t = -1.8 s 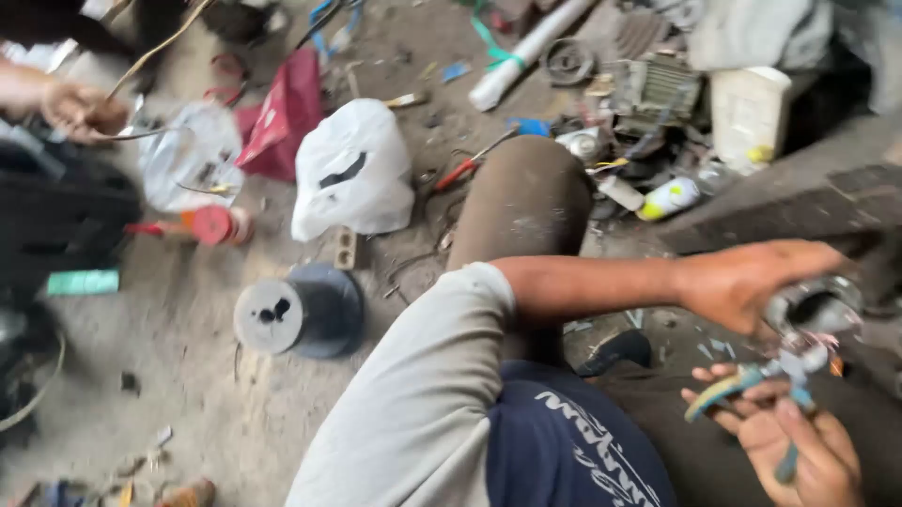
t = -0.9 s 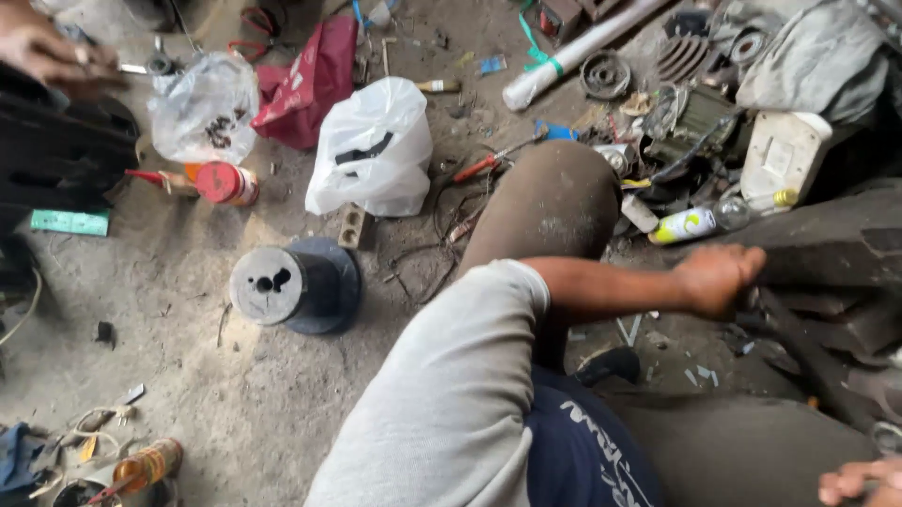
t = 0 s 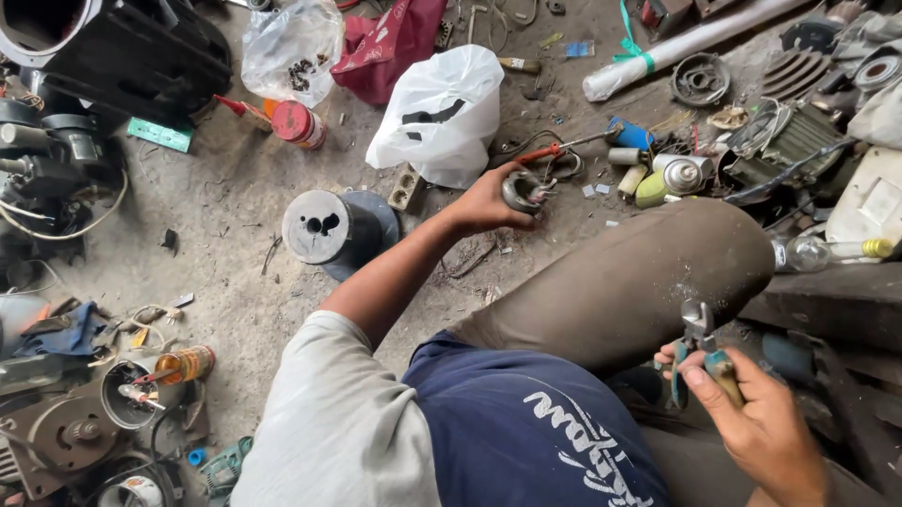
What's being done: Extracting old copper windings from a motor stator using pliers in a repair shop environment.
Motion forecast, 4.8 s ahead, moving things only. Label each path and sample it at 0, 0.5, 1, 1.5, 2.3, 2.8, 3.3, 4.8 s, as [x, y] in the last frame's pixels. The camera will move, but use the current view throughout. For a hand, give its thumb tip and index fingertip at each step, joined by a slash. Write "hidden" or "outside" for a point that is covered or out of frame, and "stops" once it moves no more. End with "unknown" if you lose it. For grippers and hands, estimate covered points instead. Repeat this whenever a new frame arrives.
motor stator: [524, 190] [621, 206] [794, 308] [763, 321] [769, 339] [801, 377] [789, 369] [802, 405]
teal-handled cutting pliers: [699, 346] [706, 357] [756, 368] [741, 408] [811, 446] [766, 419] [755, 398] [835, 404]
left hand: [530, 227]/[535, 183] [618, 244]/[651, 176] [802, 321]/[844, 265] [740, 356]/[827, 307] [751, 361]/[847, 337] [789, 397]/[852, 353] [807, 376]/[853, 343] [761, 411]/outside
right hand: [694, 379]/[677, 378] [712, 405]/[686, 378] [780, 406]/[736, 398] [733, 419]/[716, 449] [835, 499]/[788, 499] [794, 452]/[734, 457] [735, 402]/[726, 416] [768, 403]/[778, 413]

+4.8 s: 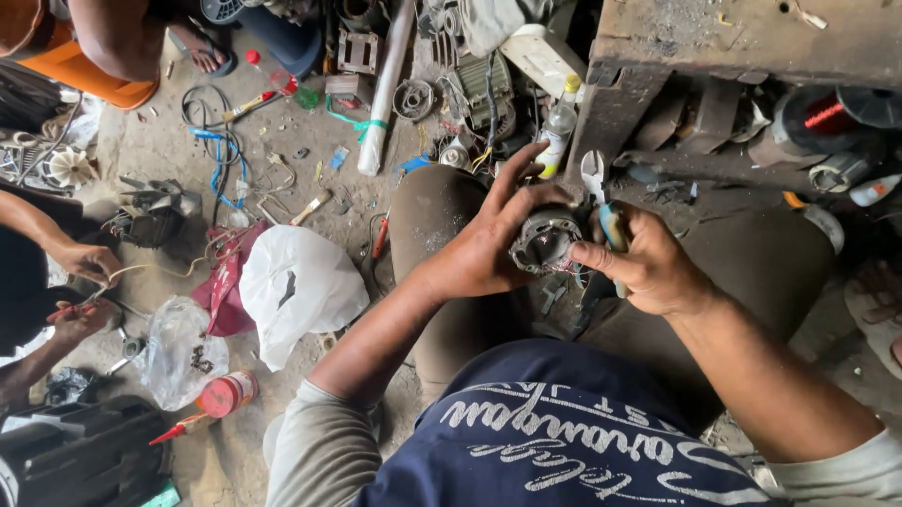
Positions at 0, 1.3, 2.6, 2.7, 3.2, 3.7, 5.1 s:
motor stator: [547, 241] [540, 229] [268, 251] [256, 272] [381, 247] [404, 231] [500, 187]
teal-handled cutting pliers: [603, 207] [569, 270] [430, 257] [425, 275] [462, 283] [512, 267] [555, 247]
left hand: [551, 264]/[568, 193] [551, 233]/[562, 197] [312, 263]/[269, 235] [310, 276]/[243, 245] [402, 251]/[369, 208] [435, 270]/[401, 201] [519, 272]/[444, 142]
right hand: [575, 247]/[594, 244] [570, 261]/[566, 287] [444, 276]/[441, 285] [437, 282]/[437, 300] [490, 295]/[478, 311] [541, 291]/[519, 300] [574, 248]/[578, 289]

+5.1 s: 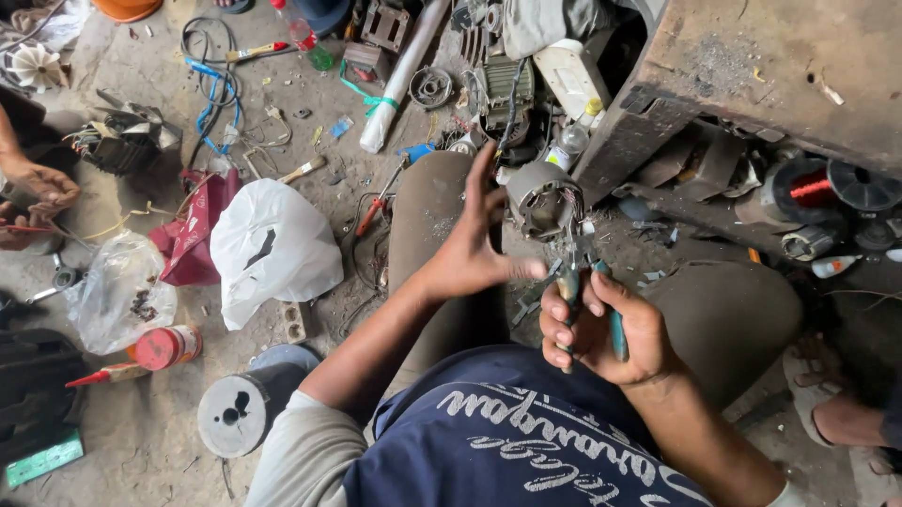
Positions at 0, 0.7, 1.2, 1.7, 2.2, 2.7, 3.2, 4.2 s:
motor stator: [544, 200] [542, 231] [551, 219] [549, 192] [553, 229] [565, 203] [576, 194] [577, 239]
teal-handled cutting pliers: [582, 268] [581, 294] [593, 290] [590, 261] [581, 286] [593, 273] [606, 265] [594, 295]
left hand: [550, 287]/[493, 145] [544, 264]/[567, 192] [563, 263]/[579, 182] [561, 222]/[551, 151] [568, 270]/[566, 176] [590, 231]/[567, 161] [587, 220]/[582, 150] [603, 242]/[576, 192]
right hand: [601, 271]/[598, 312] [589, 310]/[606, 342] [588, 302]/[588, 342] [576, 276]/[591, 288] [609, 311]/[580, 334] [574, 285]/[592, 303] [597, 275]/[615, 285] [605, 303]/[592, 341]

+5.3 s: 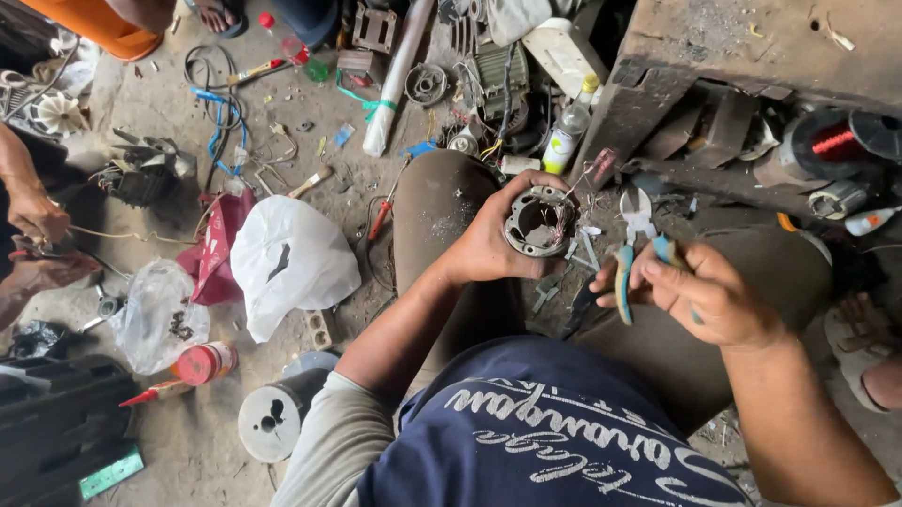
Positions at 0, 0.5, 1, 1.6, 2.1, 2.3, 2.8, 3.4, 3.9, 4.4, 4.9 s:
motor stator: [540, 221] [533, 225] [534, 247] [541, 255] [520, 243] [505, 227] [515, 230] [520, 227] [531, 236] [525, 185] [543, 200]
teal-handled cutting pliers: [641, 242] [592, 279] [594, 254] [596, 268] [615, 271] [594, 297] [561, 281] [565, 277] [578, 299] [569, 250] [590, 256]
left hand: [551, 268]/[564, 195] [560, 260]/[548, 185] [534, 282]/[550, 205] [557, 267]/[562, 218] [537, 280]/[531, 211] [532, 264]/[517, 196] [544, 250]/[515, 192] [529, 235]/[538, 202] [543, 249]/[566, 205] [540, 202]/[559, 145] [557, 211]/[568, 159]
right hand: [653, 270]/[638, 285] [614, 306]/[593, 329] [595, 263]/[615, 258] [589, 279]/[599, 314] [619, 285]/[638, 315] [591, 319]/[598, 321] [587, 297]/[562, 318] [590, 282]/[575, 312] [571, 331]/[564, 341] [579, 265]/[548, 293] [599, 276]/[578, 297]

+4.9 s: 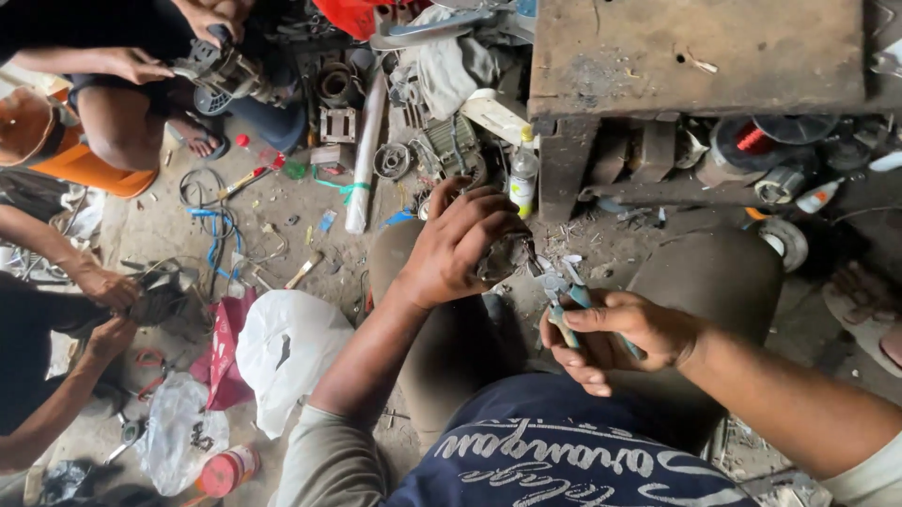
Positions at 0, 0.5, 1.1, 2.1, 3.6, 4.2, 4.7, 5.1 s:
motor stator: [503, 253] [461, 232] [469, 273] [521, 248] [523, 68] [519, 72] [509, 58] [478, 49]
teal-handled cutting pliers: [561, 294] [549, 305] [538, 314] [582, 300] [582, 133] [566, 129] [558, 118] [561, 123]
left hand: [517, 261]/[518, 213] [514, 260]/[479, 192] [510, 294]/[507, 230] [540, 287]/[547, 206] [561, 114]/[552, 36] [556, 130]/[547, 44] [554, 130]/[540, 34] [501, 39]/[537, 52]
right hand: [574, 312]/[558, 335] [563, 347]/[510, 317] [558, 327]/[514, 332] [570, 322]/[575, 348] [573, 145]/[598, 140] [577, 156]/[531, 156] [558, 133]/[531, 152] [555, 143]/[544, 164]

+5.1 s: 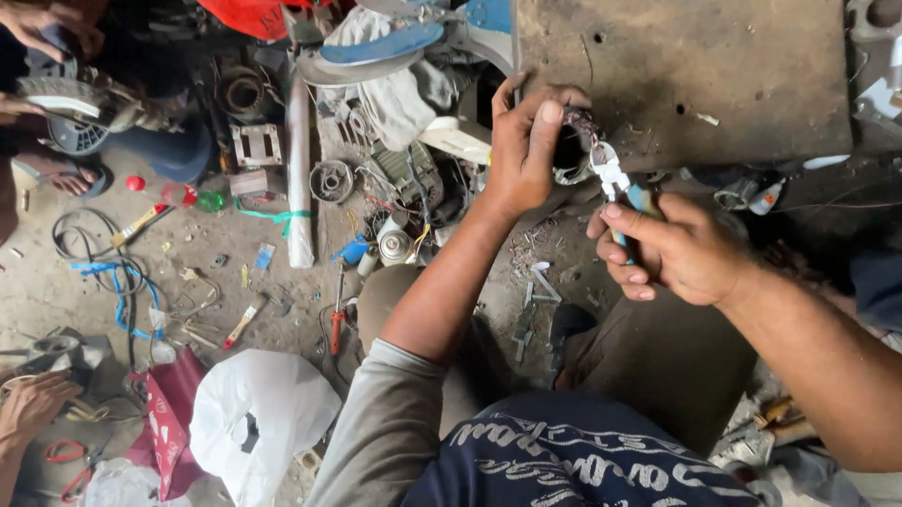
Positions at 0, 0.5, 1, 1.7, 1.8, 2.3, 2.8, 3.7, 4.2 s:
motor stator: [571, 145] [555, 135] [558, 120] [659, 130] [659, 130] [659, 130] [580, 145] outside [257, 426]
teal-handled cutting pliers: [617, 189] [617, 171] [606, 177] [572, 292] [554, 318] [582, 328] [609, 322] [544, 321] [554, 261]
left hand: [559, 109]/[585, 113] [560, 92]/[583, 93] [536, 85]/[582, 87] [552, 276]/[556, 263] [484, 287]/[489, 277] [361, 381]/[352, 378] [572, 158]/[503, 116] outside/[385, 457] [331, 414]/[285, 372]
right hand: [615, 212]/[600, 233] [607, 201]/[625, 226] [615, 187]/[626, 160] [584, 296]/[571, 274] [568, 329]/[558, 313] [590, 345]/[581, 322] [615, 345]/[624, 356] [573, 338]/[567, 349] [567, 276]/[561, 283]

